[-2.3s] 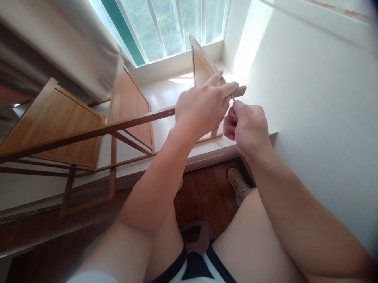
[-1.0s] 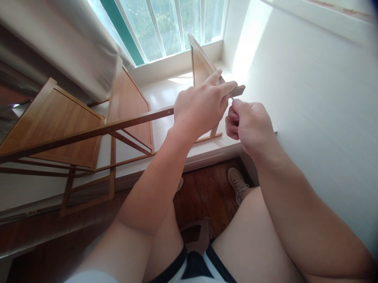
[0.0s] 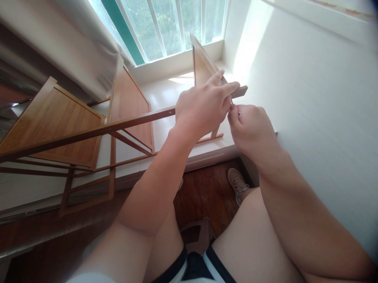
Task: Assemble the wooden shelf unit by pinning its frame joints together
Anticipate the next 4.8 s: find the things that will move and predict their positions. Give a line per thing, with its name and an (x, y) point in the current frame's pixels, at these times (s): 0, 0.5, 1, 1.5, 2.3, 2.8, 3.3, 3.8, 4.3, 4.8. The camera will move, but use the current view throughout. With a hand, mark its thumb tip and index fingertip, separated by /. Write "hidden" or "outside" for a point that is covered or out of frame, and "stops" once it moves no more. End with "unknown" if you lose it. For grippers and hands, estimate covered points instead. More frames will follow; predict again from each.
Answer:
right hand: (228, 106)/(237, 126) (227, 104)/(236, 126) (226, 105)/(237, 125) (231, 107)/(229, 127) stops

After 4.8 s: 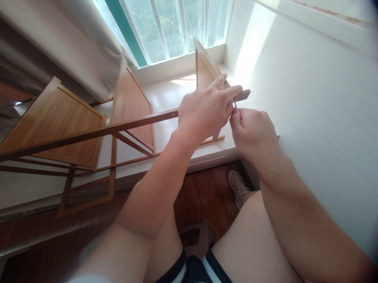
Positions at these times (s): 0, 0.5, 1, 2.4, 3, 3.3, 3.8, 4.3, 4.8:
small metal hex key: (236, 105) (235, 103) (236, 101) (237, 101) (240, 102) (251, 99) (237, 108) (240, 102) (237, 102)
partly assembled wooden three-shelf unit: (132, 115) (132, 115) (134, 114) (128, 116) (130, 116) (128, 117) (127, 107) (134, 97) (138, 97)
left hand: (231, 100)/(244, 96) (231, 101)/(241, 95) (232, 100)/(243, 95) (245, 94)/(241, 100) (237, 97)/(242, 97) (238, 95)/(239, 100) (233, 97)/(241, 85) (227, 100)/(233, 84) (226, 103)/(230, 83)
right hand: (234, 110)/(232, 129) (232, 108)/(237, 128) (235, 101)/(237, 128) (238, 95)/(247, 119) (242, 96)/(254, 120) (255, 97)/(250, 124) (243, 105)/(243, 124) (240, 105)/(243, 119) (239, 106)/(242, 121)

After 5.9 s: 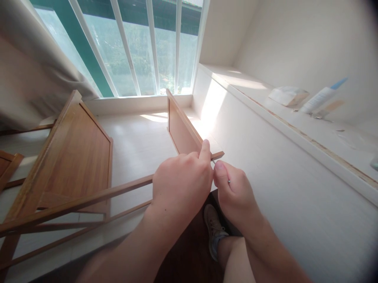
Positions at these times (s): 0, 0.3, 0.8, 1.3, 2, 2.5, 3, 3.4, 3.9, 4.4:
small metal hex key: (214, 163) (213, 162) (213, 162) (213, 162) (214, 167) (216, 172) (252, 196) (227, 210) hidden hidden
partly assembled wooden three-shelf unit: (71, 169) (70, 170) (71, 169) (77, 168) (82, 169) (88, 167) (85, 164) (88, 165) (87, 166) (80, 180)
left hand: (205, 164)/(206, 142) (207, 162)/(206, 142) (201, 165)/(206, 141) (202, 167)/(207, 148) (198, 165)/(209, 148) (209, 169)/(215, 160) (215, 162)/(212, 154) (214, 157)/(208, 159) (228, 173)/(225, 149) outside
right hand: (217, 164)/(218, 183) (217, 161)/(214, 182) (214, 162)/(220, 180) (213, 167)/(228, 180) (212, 163)/(231, 177) (214, 171)/(225, 195) (250, 198)/(251, 226) (229, 211)/(225, 231) (213, 233)/(199, 224) outside

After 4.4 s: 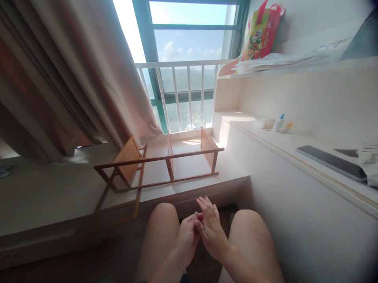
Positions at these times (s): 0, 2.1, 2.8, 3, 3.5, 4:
wooden ladder-like side frame: (124, 187) (124, 187) (124, 187) (124, 187) (120, 203) (113, 211)
left hand: (199, 213)/(205, 218) (191, 226)/(197, 216) (115, 231)/(117, 233) (112, 225)/(115, 226) (107, 232)/(109, 238) (87, 251)/(88, 264)
right hand: (197, 221)/(197, 202) (198, 258)/(194, 242) (184, 230)/(183, 244) (184, 200)/(182, 205) (175, 164)/(179, 169) (175, 163)/(181, 168)

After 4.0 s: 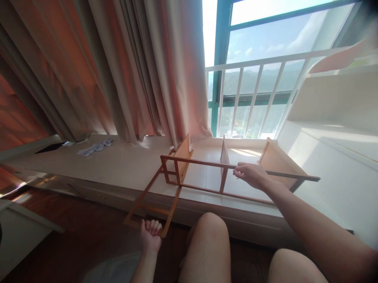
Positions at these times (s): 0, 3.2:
partly assembled wooden three-shelf unit: (224, 166) (272, 164)
left hand: (147, 218)/(147, 230) (349, 227)/(326, 203)

